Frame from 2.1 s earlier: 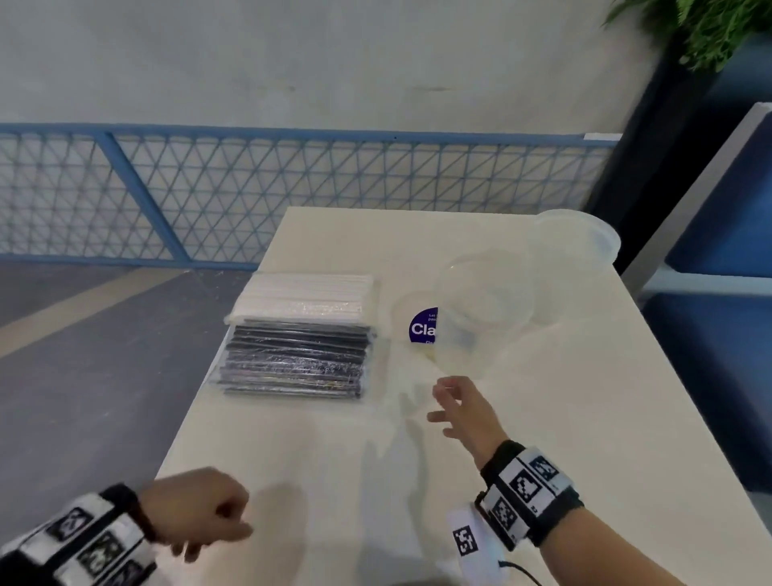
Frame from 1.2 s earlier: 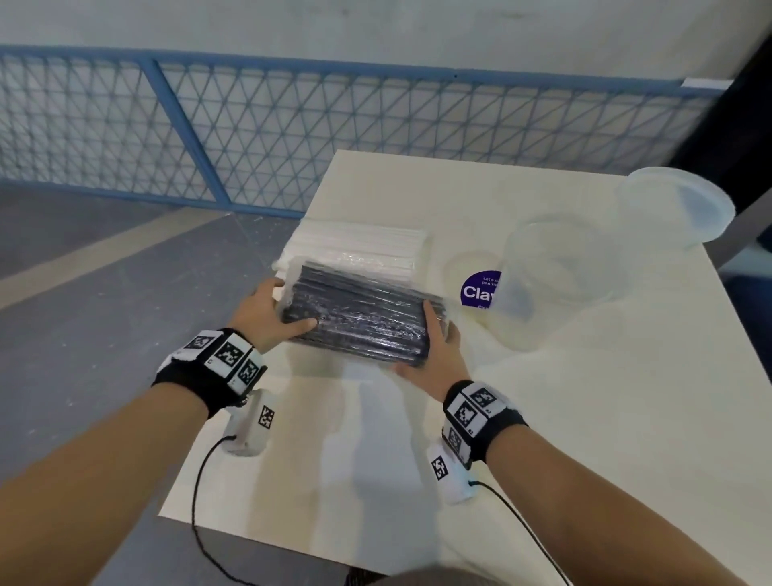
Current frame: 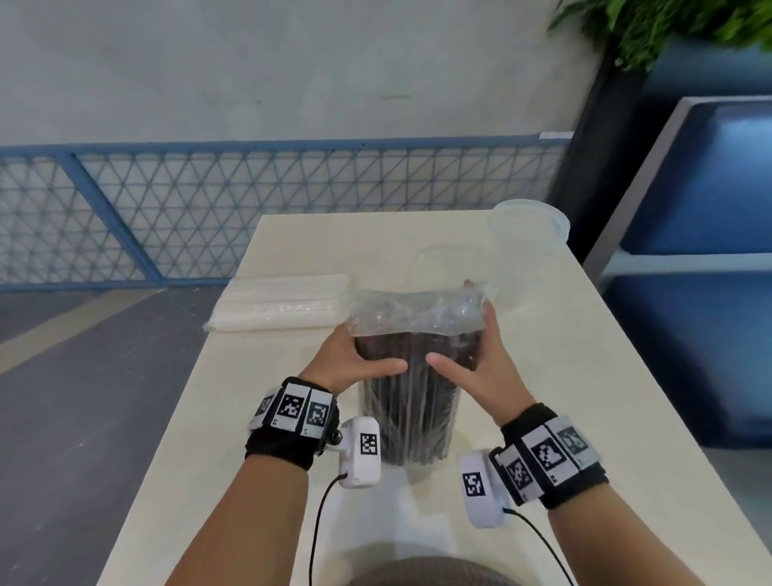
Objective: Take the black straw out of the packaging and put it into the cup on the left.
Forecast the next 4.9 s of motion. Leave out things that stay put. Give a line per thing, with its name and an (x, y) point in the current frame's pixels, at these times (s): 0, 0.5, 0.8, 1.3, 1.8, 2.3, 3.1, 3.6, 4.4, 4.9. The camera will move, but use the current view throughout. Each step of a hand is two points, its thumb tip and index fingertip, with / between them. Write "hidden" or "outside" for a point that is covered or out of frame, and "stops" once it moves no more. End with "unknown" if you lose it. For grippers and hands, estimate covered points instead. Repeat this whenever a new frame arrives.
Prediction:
clear plastic bag for black straws: (414, 375) (412, 365) (419, 345) (395, 332) (373, 329) (380, 325) (377, 308) (381, 318) (378, 309) (367, 297)
bunch of wrapped black straws: hidden hidden hidden hidden hidden (385, 296) (398, 260) (425, 224) (480, 174) (535, 171)
left hand: (401, 369)/(398, 324) (423, 357)/(405, 307) (416, 371)/(409, 302) (395, 355)/(381, 304) (389, 352)/(365, 305) (390, 337)/(365, 303) (401, 318)/(375, 268) (395, 315)/(377, 277) (386, 305)/(368, 274) (365, 284)/(351, 267)
right hand: (423, 358)/(455, 292) (447, 302)/(436, 298) (471, 236)/(464, 253) (419, 272)/(414, 259) (379, 308)/(363, 292) (385, 265)/(382, 266) (374, 255)/(392, 242) (398, 227)/(429, 204) (446, 166)/(463, 164) (528, 146)/(538, 147)

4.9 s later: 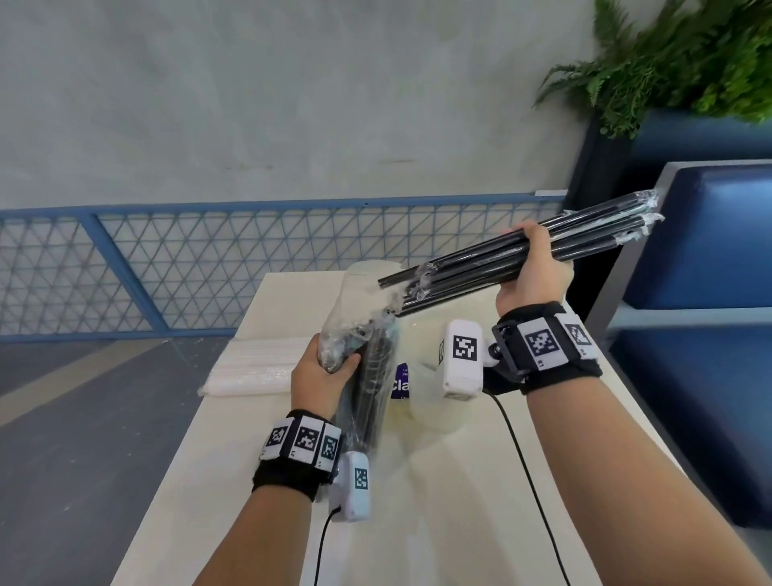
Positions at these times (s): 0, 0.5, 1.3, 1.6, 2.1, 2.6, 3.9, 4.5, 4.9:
clear plastic bag for black straws: (362, 365) (362, 365) (351, 376) (352, 380) (351, 378) (345, 391) (357, 385) (363, 381) (356, 379)
bunch of wrapped black straws: (521, 254) (482, 278) (441, 334) stops
bunch of wrapped black straws: hidden hidden hidden hidden hidden hidden (382, 353) (411, 326) (470, 285)
left hand: (358, 355)/(344, 339) (359, 352)/(341, 334) (369, 394)/(337, 335) (363, 389)/(339, 346) (359, 391)/(332, 353) (353, 407)/(333, 356) (366, 398)/(343, 356) (376, 395)/(354, 351) (367, 392)/(343, 352)
right hand: (512, 229)/(523, 229) (456, 266)/(488, 253) (366, 320)/(371, 321) (346, 388)/(360, 321) (397, 344)/(378, 330) (363, 385)/(348, 369) (357, 352)/(368, 329) (381, 331)/(389, 316) (455, 261)/(460, 262)

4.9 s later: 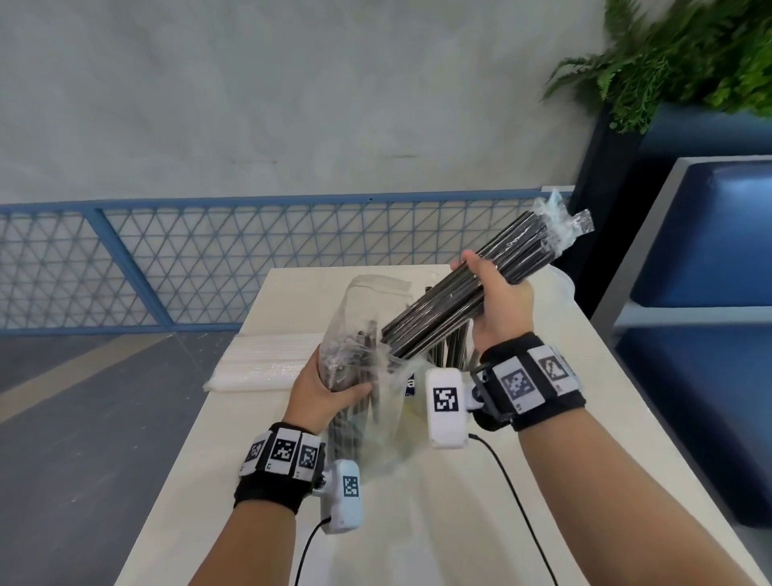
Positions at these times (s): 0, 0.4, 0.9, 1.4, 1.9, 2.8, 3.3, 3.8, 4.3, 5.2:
clear plastic bag for black straws: (363, 377) (361, 375) (368, 378) (368, 379) (365, 386) (372, 391) (370, 398) (371, 403) (372, 387) (368, 379)
bunch of wrapped black straws: (480, 283) (540, 241) (462, 310) (455, 330) hidden hidden hidden hidden hidden hidden
bunch of wrapped black straws: hidden hidden hidden hidden hidden (395, 365) (428, 327) (427, 334) (482, 303) (463, 313)
left hand: (373, 390)/(349, 349) (364, 381)/(344, 350) (372, 383)/(349, 351) (374, 385)/(351, 351) (375, 394)/(356, 359) (383, 411)/(375, 378) (386, 412)/(372, 375) (393, 415)/(386, 380) (377, 400)/(363, 383) (381, 378)/(357, 373)
right hand: (465, 258)/(470, 259) (515, 211)/(532, 212) (442, 281)/(487, 244) (433, 318)/(420, 318) (360, 382)/(373, 327) (380, 339)/(385, 327) (405, 300)/(416, 289) (398, 320)/(402, 301) (470, 266)/(479, 267) (437, 287)/(491, 242)

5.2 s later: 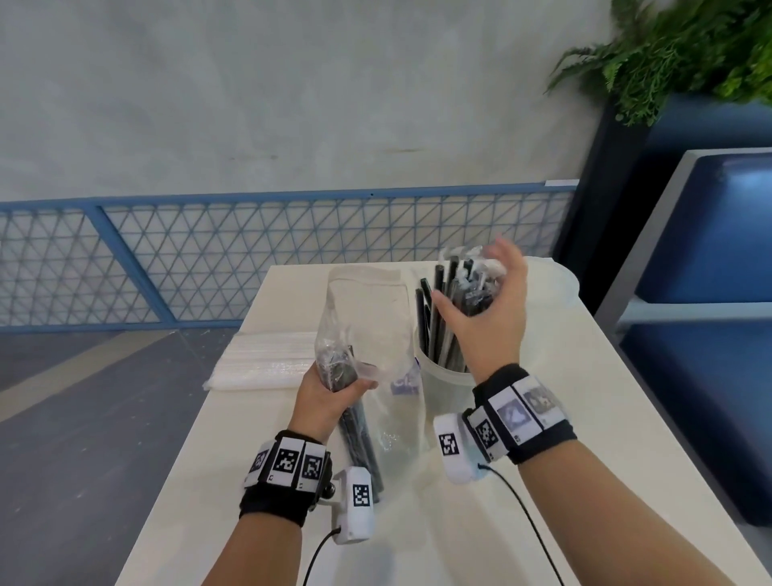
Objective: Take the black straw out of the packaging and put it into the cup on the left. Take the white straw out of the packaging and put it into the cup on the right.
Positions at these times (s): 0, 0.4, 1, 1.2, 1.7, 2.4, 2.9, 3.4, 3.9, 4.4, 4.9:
clear plastic bag for black straws: (368, 381) (374, 381) (395, 387) (398, 402) (386, 393) (377, 379) (365, 371) (366, 372) (338, 370) (415, 447) (478, 478)
bunch of wrapped black straws: (464, 314) (475, 325) hidden hidden hidden hidden hidden hidden hidden hidden hidden
bunch of wrapped black straws: (355, 423) (360, 423) (382, 387) (389, 392) (417, 342) (507, 255) (454, 316) (441, 330) hidden hidden hidden
left hand: (381, 380)/(357, 374) (378, 387)/(370, 372) (405, 438)/(373, 342) (428, 410)/(366, 340) (408, 417)/(391, 381) (390, 388)/(383, 382) (383, 374)/(369, 366) (379, 370)/(377, 366) (307, 362)/(340, 364) (352, 399)/(313, 367) (399, 446)/(397, 423)
right hand: (437, 287)/(493, 240) (438, 312)/(434, 306) (365, 412)/(369, 368) (365, 411)/(373, 385) (400, 327)/(401, 318) (462, 254)/(468, 251) (427, 318)/(458, 287) (425, 289)/(419, 270) (438, 396)/(441, 396) (475, 444)/(466, 445) (600, 444)/(593, 429)

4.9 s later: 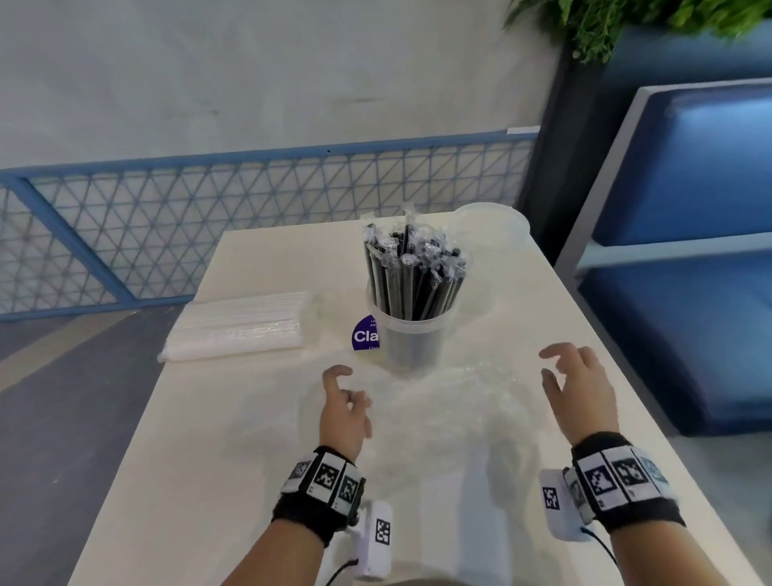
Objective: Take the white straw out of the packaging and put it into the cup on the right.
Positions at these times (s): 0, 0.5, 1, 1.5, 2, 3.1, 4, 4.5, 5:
clear plastic bag for black straws: (434, 417) (477, 438) (500, 428) (503, 427) (504, 419) (448, 391) stops
left hand: (358, 395)/(354, 374) (415, 409)/(410, 384) (495, 496)/(484, 404) (486, 481)/(476, 402) (485, 447)/(449, 379) (412, 295)/(380, 236) (413, 309)/(368, 216) (411, 322)/(363, 210) unknown
right hand: (545, 374)/(538, 362) (496, 444)/(513, 395) (509, 453)/(519, 399) (512, 452)/(527, 381) (522, 435)/(538, 373) (394, 260)/(412, 207) (394, 299)/(413, 231) (411, 237)/(426, 201) unknown

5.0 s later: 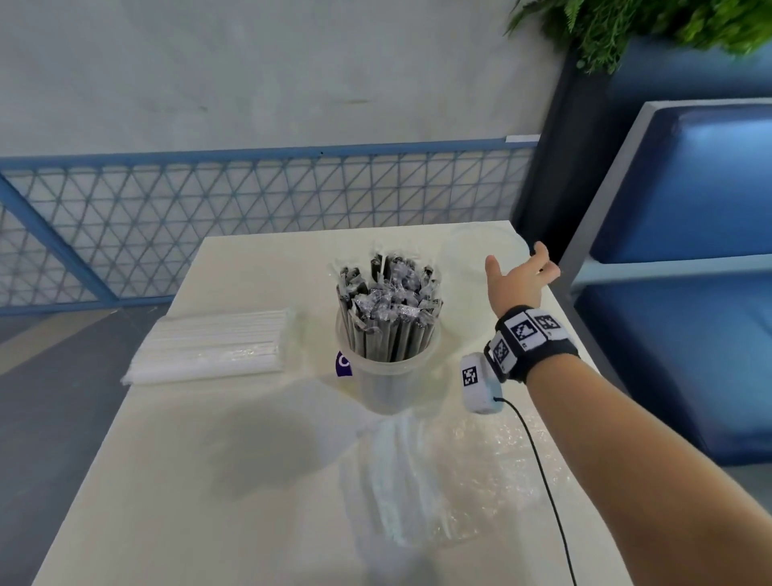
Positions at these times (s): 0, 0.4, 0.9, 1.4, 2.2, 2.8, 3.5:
transparent plastic cup: (478, 273) (483, 286) (489, 304) (496, 322) stops
pack of white straws: (211, 346) (211, 346) (211, 346) (211, 346) (217, 343) (213, 349) (246, 381)

